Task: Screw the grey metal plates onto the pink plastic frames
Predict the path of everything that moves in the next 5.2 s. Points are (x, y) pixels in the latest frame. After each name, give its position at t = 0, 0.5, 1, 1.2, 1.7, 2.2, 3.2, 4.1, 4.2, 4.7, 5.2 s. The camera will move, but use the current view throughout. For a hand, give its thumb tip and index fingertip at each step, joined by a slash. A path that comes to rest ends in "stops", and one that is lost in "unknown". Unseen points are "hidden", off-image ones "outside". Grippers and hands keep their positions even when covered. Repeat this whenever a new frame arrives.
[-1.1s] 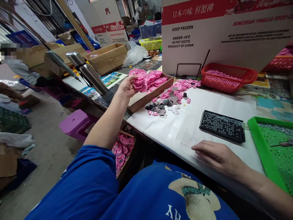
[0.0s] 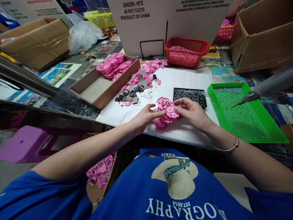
pink plastic frame: (168, 109) (194, 119) (190, 129) (190, 129) (190, 129) (204, 137) hidden (192, 131) stops
pink plastic frame: hidden (173, 114) (173, 114) (171, 113) (199, 120) (190, 125) (188, 118) (189, 122) stops
pink plastic frame: hidden hidden hidden hidden (169, 113) (171, 111) (174, 125) (167, 125) (167, 123) (168, 126) (168, 126)
pink plastic frame: hidden hidden hidden hidden hidden hidden (156, 113) (156, 112) (154, 112) (154, 118) (161, 118)
pink plastic frame: hidden hidden hidden hidden hidden hidden hidden hidden hidden (136, 113) (162, 103)
pink plastic frame: (161, 121) (157, 117) (155, 115) (155, 115) (158, 115) (159, 114) (159, 114) (153, 116) (152, 115) (132, 116) (143, 114)
left hand: (168, 111)/(159, 106) (160, 115)/(155, 103) (155, 112)/(152, 101) (161, 114)/(154, 98) (164, 119)/(162, 103) (169, 121)/(168, 123) (164, 137)/(167, 134) (159, 119)/(151, 104) (156, 118)/(147, 102) (138, 119)/(129, 106) (147, 120)/(138, 107)
right hand: (173, 107)/(172, 104) (198, 115)/(194, 114) (186, 115)/(185, 116) (169, 118)/(175, 110) (200, 127)/(195, 114) (214, 135)/(205, 136) (191, 133)/(183, 130) (172, 132)/(175, 127) (171, 132)/(176, 125) (161, 112)/(150, 110) (165, 106)/(153, 99)

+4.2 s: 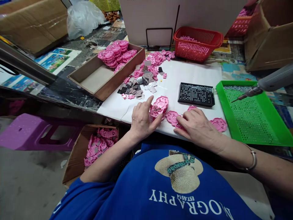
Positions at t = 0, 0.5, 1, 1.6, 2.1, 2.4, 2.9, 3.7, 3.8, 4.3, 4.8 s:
pink plastic frame: (218, 125) (218, 125) (218, 125) (218, 125) (218, 125) (216, 126) (213, 128) (212, 123) (208, 125) stops
pink plastic frame: (174, 119) (176, 122) (176, 122) (176, 122) (176, 122) (181, 124) (180, 115) stops
pink plastic frame: (159, 106) (158, 113) (165, 113) stops
pink plastic frame: hidden (138, 107) (167, 98) (152, 111) stops
pink plastic frame: (158, 110) (136, 109) (147, 109) (140, 109) (138, 110) (139, 109) (143, 109) (141, 109) stops
left hand: (161, 113)/(153, 96) (141, 113)/(132, 98) (151, 115)/(142, 100) (137, 119)/(130, 108) (130, 120)/(126, 106) (141, 117)/(136, 102) (152, 119)/(150, 103) (158, 98)/(158, 92) (148, 86)/(148, 84) (145, 85)/(145, 86) (147, 84)/(149, 72)
right hand: (175, 128)/(180, 122) (166, 107)/(154, 105) (171, 101)/(158, 93) (148, 104)/(133, 103) (154, 109)/(142, 108) (185, 135)/(171, 123) (207, 121)/(205, 111) (217, 120)/(205, 111) (205, 112)/(193, 106) (151, 91)/(155, 89) (155, 86)/(154, 81)

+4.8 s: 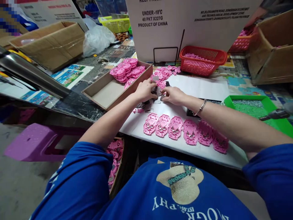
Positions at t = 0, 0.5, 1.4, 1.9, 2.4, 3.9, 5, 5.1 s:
handful of grey metal plates: (155, 91) (156, 91) (152, 94) (189, 145) (196, 147) (196, 150) (190, 154) (191, 154)
grey metal plate: hidden hidden (176, 96) (207, 138) (230, 136) hidden hidden hidden
grey metal plate: hidden hidden hidden hidden hidden (210, 145) (212, 138) (213, 149)
left hand: (156, 97)/(157, 86) (155, 97)/(156, 91) (158, 82)/(156, 90) (207, 144)/(194, 144) (208, 146)/(199, 145) (211, 147)/(203, 147) (207, 147)/(200, 149) (209, 147)/(201, 149)
right hand: (163, 99)/(162, 95) (162, 101)/(161, 96) (175, 99)/(174, 100) (208, 141)/(203, 140) (230, 138)/(222, 125) (217, 152)/(209, 144) (218, 142)/(214, 144) (219, 148)/(215, 151)

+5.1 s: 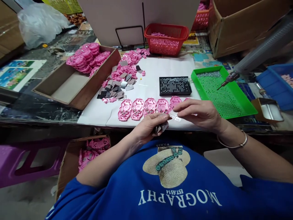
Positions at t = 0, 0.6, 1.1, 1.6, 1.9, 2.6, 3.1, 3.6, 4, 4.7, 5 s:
handful of grey metal plates: (160, 127) (159, 122) (154, 118) (154, 119) (151, 118) (150, 127) (138, 126) (146, 124) (142, 124) (131, 128) (125, 129)
grey metal plate: (176, 117) (176, 110) hidden hidden hidden hidden hidden hidden hidden hidden hidden
grey metal plate: hidden hidden hidden hidden hidden hidden hidden (147, 115) (153, 110) (149, 109) (148, 111)
left hand: (172, 116)/(169, 121) (167, 109)/(164, 114) (152, 109)/(161, 109) (153, 110)/(159, 110) (150, 108)/(156, 109) (161, 115)/(160, 119) (145, 113)/(146, 114) (153, 118)/(152, 106) (148, 115)/(151, 115) (135, 116)/(136, 117) (130, 117)/(129, 120)
right hand: (181, 115)/(178, 118) (175, 113)/(172, 109) (172, 112)/(169, 110) (161, 117)/(158, 105) (165, 111)/(162, 107) (170, 120)/(165, 120) (165, 112)/(162, 106) (153, 114)/(154, 118) (156, 107)/(160, 112) (151, 113)/(148, 109) (147, 114)/(147, 112)

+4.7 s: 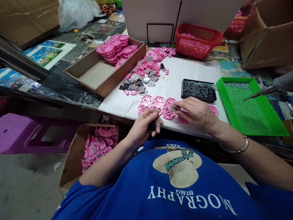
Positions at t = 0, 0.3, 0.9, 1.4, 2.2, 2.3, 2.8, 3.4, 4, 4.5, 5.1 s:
handful of grey metal plates: (154, 124) (148, 124) (154, 125) (150, 124) (153, 127) (154, 127) (149, 125) (140, 124) (146, 126) (146, 124) (144, 127)
grey metal plate: hidden hidden hidden (162, 116) (166, 115) (164, 116) (159, 115) (156, 109) hidden hidden (156, 108)
left hand: (162, 113)/(159, 114) (155, 113)/(151, 115) (164, 119)/(160, 105) (161, 117)/(157, 102) (164, 118)/(163, 114) (164, 116)/(162, 118) (159, 113)/(156, 116) (140, 108)/(146, 109) (149, 108)/(149, 105) (151, 109)/(154, 106) (152, 113)/(151, 119)
right hand: (175, 113)/(171, 108) (168, 113)/(167, 111) (163, 122)/(154, 117) (165, 118)/(158, 114) (165, 113)/(160, 104) (164, 113)/(159, 106) (157, 119)/(156, 114) (153, 111)/(154, 110) (152, 119)/(147, 116) (154, 112)/(151, 104) (162, 122)/(150, 121)

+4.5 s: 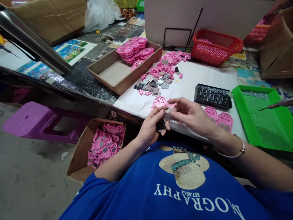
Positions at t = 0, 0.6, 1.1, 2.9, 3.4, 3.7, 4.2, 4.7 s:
grey electric screwdriver: (284, 102) (284, 102) (284, 102) (284, 102) outside outside outside outside
pink plastic frame: (224, 122) (224, 122) (224, 122) (224, 122) (229, 122) (232, 127) stops
handful of grey metal plates: (161, 124) (159, 126) (158, 130) hidden hidden hidden hidden hidden
grey metal plate: (224, 127) (224, 127) (224, 127) (224, 127) (229, 128) (232, 132) stops
grey metal plate: (168, 115) (169, 116) (166, 117) (156, 106) stops
left hand: (169, 110)/(169, 108) (168, 113)/(166, 119) (169, 117)/(169, 127) (208, 114)/(209, 110) (229, 129)/(227, 128) (231, 134)/(230, 133) (228, 133)/(233, 132) (227, 133)/(233, 132)
right hand: (170, 113)/(167, 105) (178, 124)/(167, 121) (175, 121)/(163, 117) outside outside outside outside outside

